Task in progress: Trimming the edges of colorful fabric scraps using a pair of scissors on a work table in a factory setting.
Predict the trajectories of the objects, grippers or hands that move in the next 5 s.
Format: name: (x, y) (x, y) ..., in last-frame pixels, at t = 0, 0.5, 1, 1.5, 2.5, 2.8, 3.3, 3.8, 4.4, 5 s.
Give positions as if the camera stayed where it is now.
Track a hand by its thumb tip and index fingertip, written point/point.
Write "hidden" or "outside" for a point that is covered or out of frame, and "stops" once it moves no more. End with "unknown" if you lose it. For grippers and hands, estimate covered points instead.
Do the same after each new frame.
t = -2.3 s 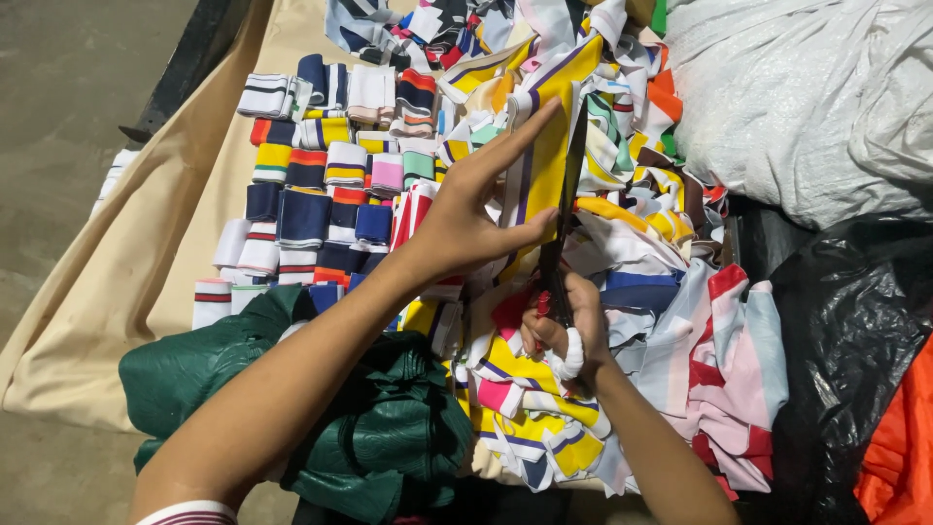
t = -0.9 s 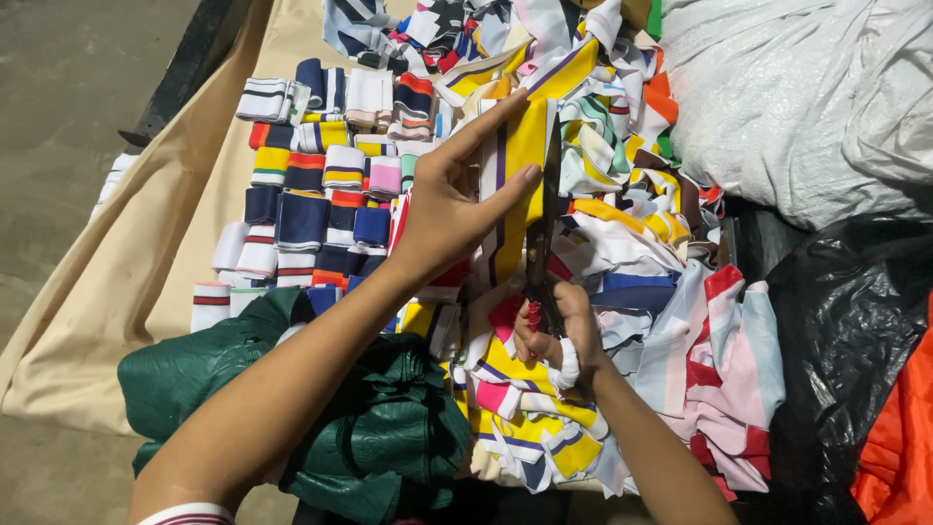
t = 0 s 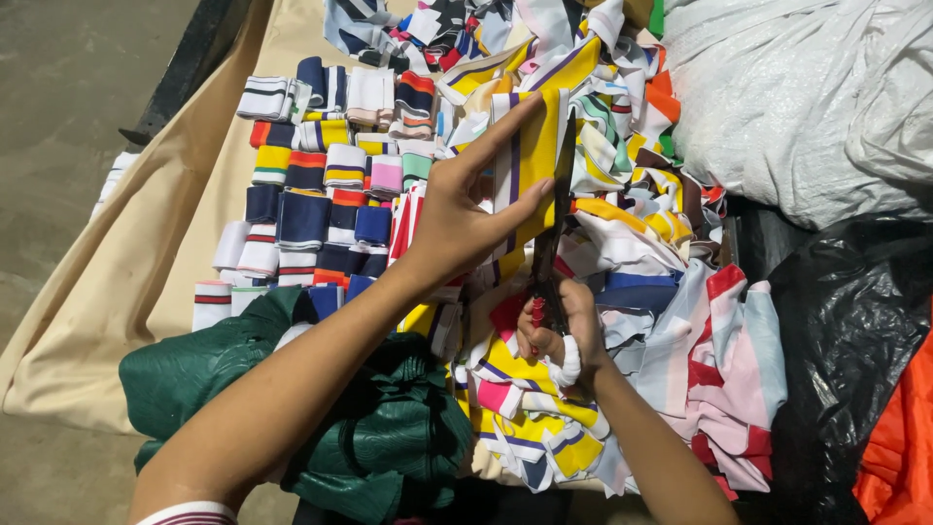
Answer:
left hand: (548, 188)/(535, 105) (549, 189)/(534, 106) (533, 164)/(524, 106) (544, 180)/(531, 114) (551, 191)/(538, 118) (552, 192)/(539, 118) (550, 192)/(541, 121) (554, 196)/(543, 121) (543, 178)/(532, 110) (549, 189)/(539, 112)

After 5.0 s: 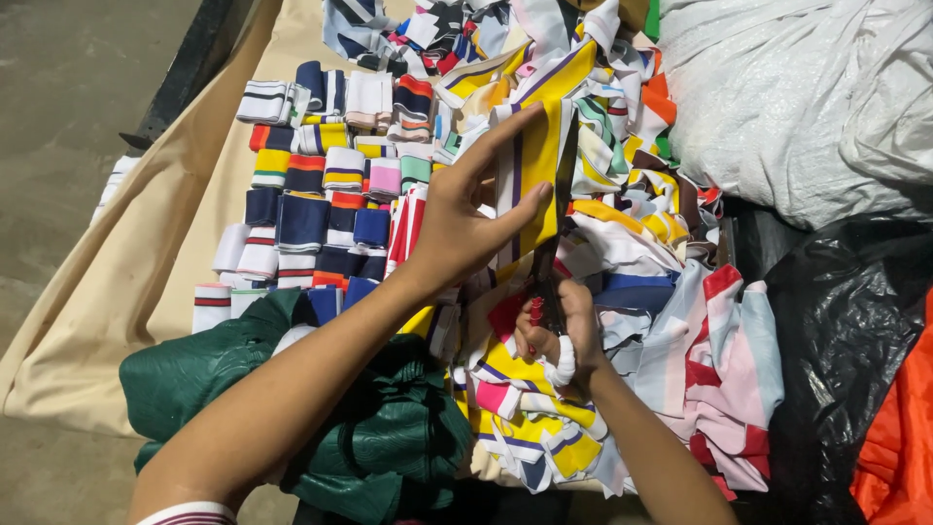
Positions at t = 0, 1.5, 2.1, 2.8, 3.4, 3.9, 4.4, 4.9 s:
left hand: (547, 190)/(535, 115) (541, 178)/(521, 110) (539, 178)/(523, 107) (532, 167)/(508, 96) (538, 181)/(521, 106) stops

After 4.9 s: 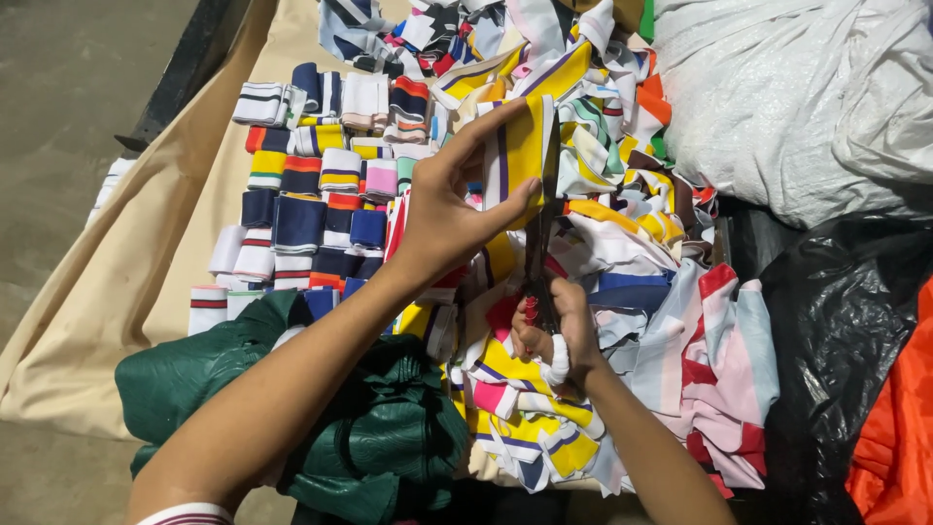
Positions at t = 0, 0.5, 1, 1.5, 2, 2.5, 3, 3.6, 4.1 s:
left hand: (535, 184)/(518, 106) (538, 187)/(523, 112) (542, 194)/(526, 116) (541, 193)/(528, 115) (535, 178)/(519, 109) (537, 180)/(521, 108) (539, 187)/(523, 114) (540, 192)/(526, 115) (514, 163)/(505, 112)

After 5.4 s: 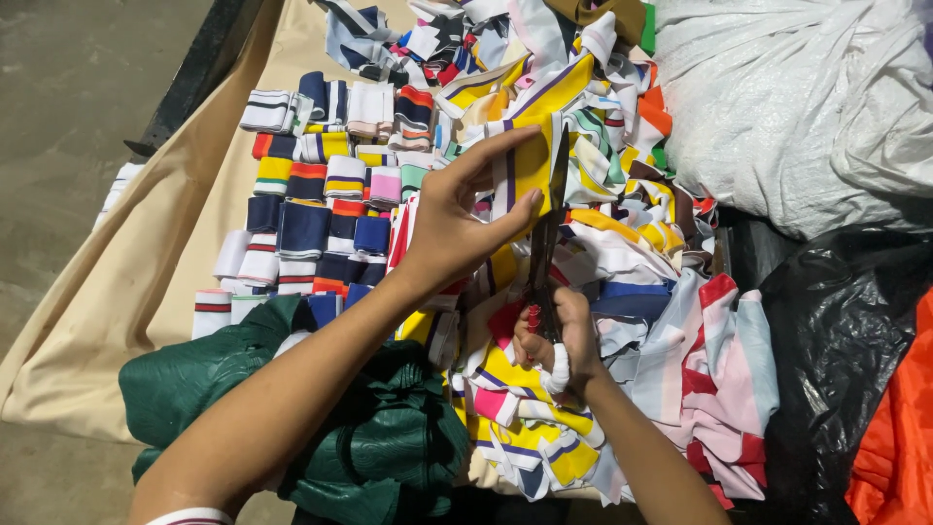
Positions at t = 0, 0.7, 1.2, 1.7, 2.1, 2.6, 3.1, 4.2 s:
left hand: (541, 196)/(531, 127) (546, 202)/(536, 128) (542, 204)/(533, 126) (540, 205)/(525, 119) (547, 216)/(539, 122) (550, 201)/(544, 126) (539, 186)/(534, 126) (544, 193)/(532, 124)

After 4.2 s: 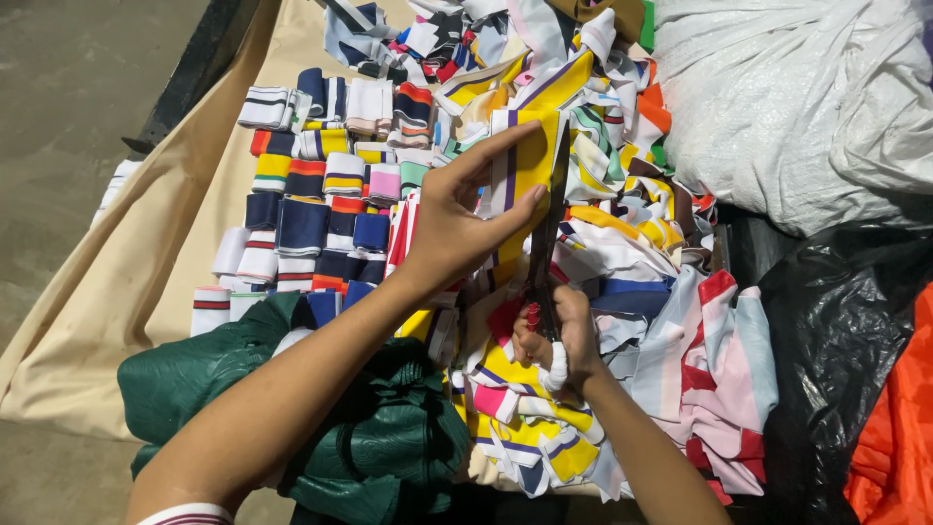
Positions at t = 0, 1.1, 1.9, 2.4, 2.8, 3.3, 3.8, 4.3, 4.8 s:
left hand: (543, 190)/(531, 120) (549, 198)/(537, 123) (536, 179)/(517, 107) (544, 191)/(524, 110) (543, 193)/(525, 116) (545, 194)/(525, 117) (535, 180)/(521, 114) stops

